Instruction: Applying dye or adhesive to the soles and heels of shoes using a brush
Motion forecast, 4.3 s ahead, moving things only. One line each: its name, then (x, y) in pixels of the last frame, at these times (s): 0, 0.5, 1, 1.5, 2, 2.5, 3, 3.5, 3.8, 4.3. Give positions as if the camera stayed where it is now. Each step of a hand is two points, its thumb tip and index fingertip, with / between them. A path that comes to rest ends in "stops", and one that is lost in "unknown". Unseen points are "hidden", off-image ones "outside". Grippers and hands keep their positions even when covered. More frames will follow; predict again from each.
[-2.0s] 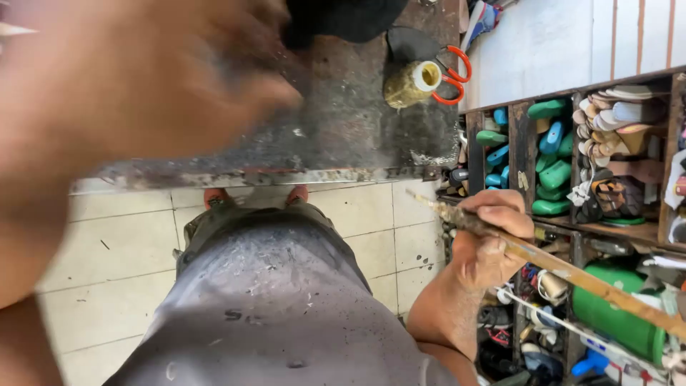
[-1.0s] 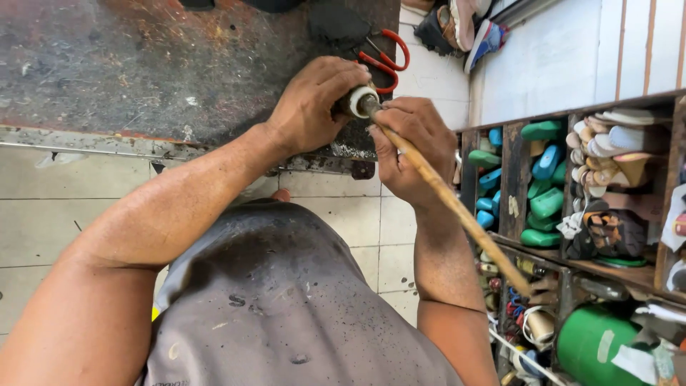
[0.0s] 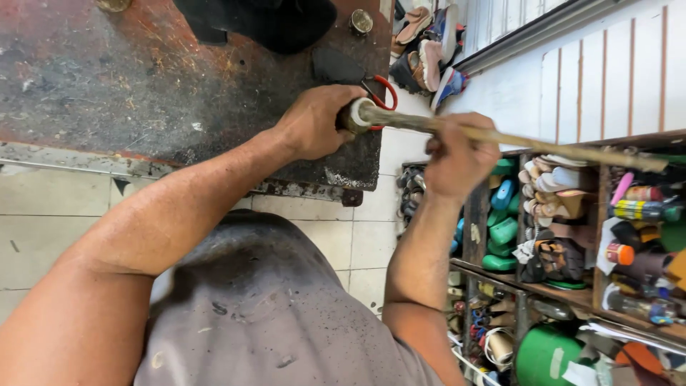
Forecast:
long wooden-handled brush: (498, 137) (426, 138) (561, 200) (520, 231) (301, 381) outside (359, 370) (381, 344) (369, 355) (351, 374)
black heeled boot: (263, 19) (263, 19) outside (245, 180) outside outside outside (274, 378) outside outside
left hand: (355, 134)/(367, 87) (347, 142)/(341, 57) (284, 30)/outside (247, 210)/(254, 100) outside/(136, 296) outside/(178, 365) outside/(207, 319) outside/(210, 331) outside/(199, 346) outside/(180, 352)
right hand: (438, 119)/(445, 121) (450, 120)/(438, 134) (575, 205)/(597, 198) (492, 227)/(518, 204) (231, 379)/(238, 361) outside outside (323, 385)/(323, 376) outside outside

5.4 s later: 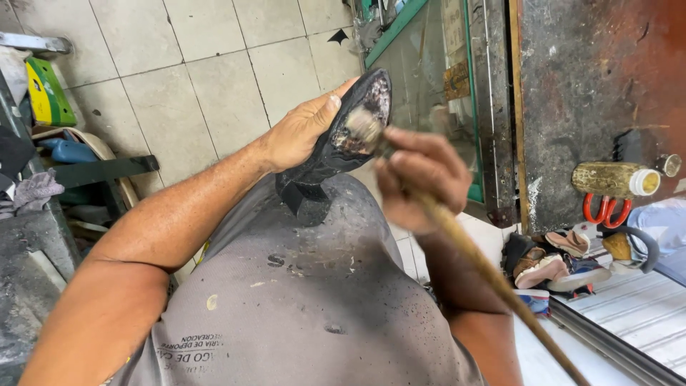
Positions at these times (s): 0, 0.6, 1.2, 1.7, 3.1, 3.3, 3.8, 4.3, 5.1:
long wooden-handled brush: (456, 234) (459, 234) (473, 220) (415, 226) outside outside (653, 303) (659, 264) (620, 248)
small glue jar with white rim: (614, 179) (614, 179) (614, 179) (614, 179) (614, 179) (603, 177) (598, 186) (591, 191) (611, 170)
black heeled boot: (332, 150) (330, 153) (334, 143) (323, 128) outside stops
left hand: (344, 100)/(369, 81) (335, 98)/(361, 81) (350, 88)/(378, 79) (340, 58)/(372, 62) (631, 160)/(660, 112) (569, 192)/(617, 166) (566, 184)/(625, 178) (558, 180)/(612, 179) (571, 189)/(629, 135)
right hand: (384, 153)/(397, 154) (387, 154)/(399, 158) (383, 144)/(398, 150) (365, 123)/(377, 128) (685, 347)/outside outside (635, 234)/(655, 239) (622, 197)/(618, 203) (655, 268)/(639, 261)

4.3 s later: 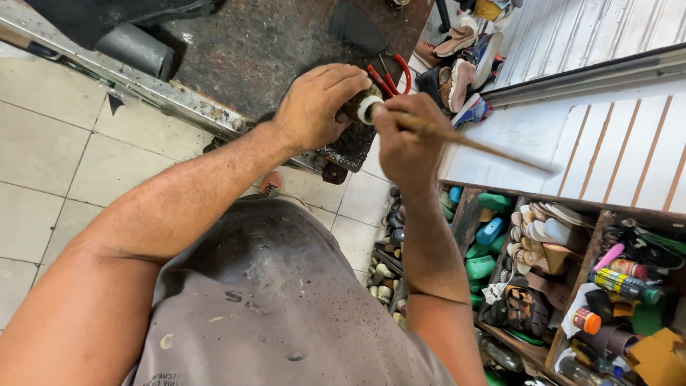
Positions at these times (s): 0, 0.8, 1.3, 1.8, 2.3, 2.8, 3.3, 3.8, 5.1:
long wooden-handled brush: (445, 134) (433, 112) (647, 163) (546, 137) (361, 219) (262, 326) (269, 360) (307, 334) (333, 324)
small glue jar with white rim: (363, 106) (356, 78) (362, 85) stops
black heeled boot: (123, 19) (123, 19) (138, 16) (148, 14) (225, 285) (206, 373) outside (230, 360) (240, 347)
left hand: (342, 110)/(367, 80) (354, 112)/(341, 28) unknown
right hand: (376, 106)/(378, 113) (465, 106)/(453, 108) (641, 140)/(646, 118) (530, 139)/(527, 117) (333, 242)/(331, 226) (246, 347)/(238, 340) (245, 369)/(240, 371) (265, 347)/(263, 343) (274, 330)/(276, 323)

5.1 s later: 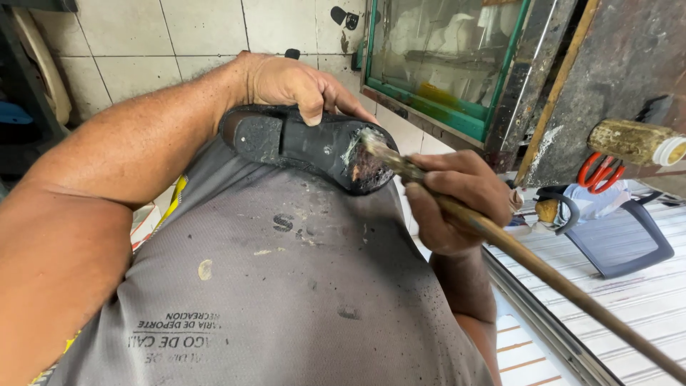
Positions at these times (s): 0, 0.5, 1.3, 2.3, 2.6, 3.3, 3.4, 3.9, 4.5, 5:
long wooden-handled brush: (506, 241) (519, 210) (505, 189) (505, 172) (501, 147) (513, 154) (489, 148) (479, 104) (477, 111) (486, 178)
black heeled boot: (311, 145) (306, 144) (299, 143) (297, 98) (300, 104) (291, 103) (297, 102) (308, 104) stops
left hand: (302, 120)/(376, 137) (302, 119)/(368, 136) (295, 117)/(361, 137) (274, 6)/(255, 22) (298, 15)/(273, 33) (283, 11)/(271, 29) (288, 12)/(276, 24) (314, 15)/(295, 31) (317, 21)/(293, 33) (316, 21)/(295, 32)
right hand: (413, 178)/(431, 177) (417, 166)/(435, 164) (408, 183)/(413, 183) (396, 149)/(411, 141) (386, 135)/(398, 129) (385, 157)/(394, 149) (389, 159)/(401, 146) (396, 113)/(402, 120) (392, 122)/(400, 129) (387, 151)/(395, 153)

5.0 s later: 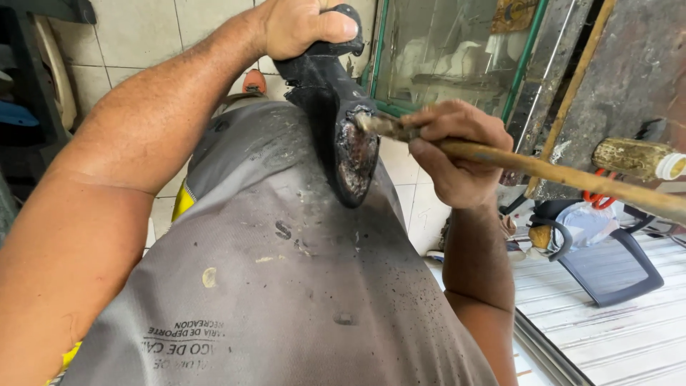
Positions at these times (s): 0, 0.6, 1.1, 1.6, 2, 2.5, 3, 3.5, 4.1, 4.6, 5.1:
long wooden-handled brush: (520, 164) (522, 167) (526, 132) (519, 140) (520, 127) (431, 31) (488, 56) (501, 74) outside outside outside
black heeled boot: (332, 105) (333, 103) (329, 104) (319, 103) (309, 98) (291, 89) (280, 78) (301, 79) outside outside outside
left hand: (350, 30)/(328, 40) (345, 29)/(315, 35) (343, 26)/(312, 36) (333, 24)/(302, 27) (325, 17)/(286, 25) (321, 10)/(278, 25) (312, 5)/(265, 12) (331, 11)/(288, 11) outside (677, 26)/outside outside
right hand: (422, 141)/(432, 142) (404, 134)/(415, 134) (424, 127)/(434, 131) (424, 115)/(437, 126) (402, 93)/(422, 103) (340, 76)/(360, 92) (346, 69)/(361, 80) (364, 100)/(374, 115) (656, 279)/(672, 267) (652, 268)/(682, 264) outside

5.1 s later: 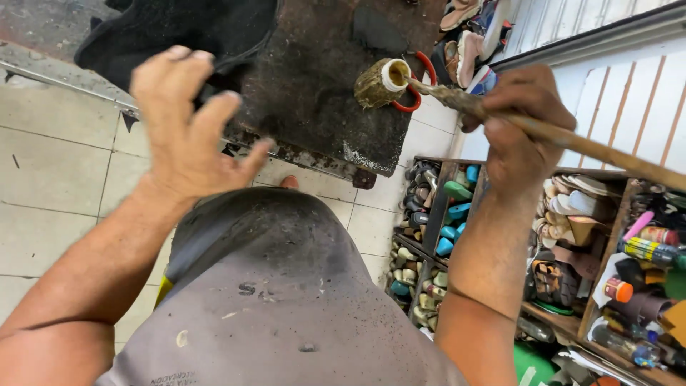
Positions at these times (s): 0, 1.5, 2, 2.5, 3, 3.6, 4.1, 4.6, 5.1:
long wooden-handled brush: (547, 131) (462, 86) (671, 195) (577, 200) (367, 228) (276, 374) outside (239, 374) (291, 312)
black heeled boot: (188, 32) (188, 32) (190, 42) (167, 74) (196, 322) outside outside outside outside
left hand: (270, 142)/(232, 98) (381, 116)/(370, 25) (244, 55)/outside (231, 117)/outside (253, 288)/(167, 275) outside/(108, 373) (166, 370)/(90, 375) (180, 385)/(100, 364) (199, 345)/(122, 334)
right hand: (500, 119)/(496, 108) (469, 75)/(458, 76) (666, 212)/(680, 175) (585, 203)/(562, 183) (308, 252)/(308, 229) (196, 382)/(198, 369) outside outside/(171, 376) (179, 323)/(186, 316)

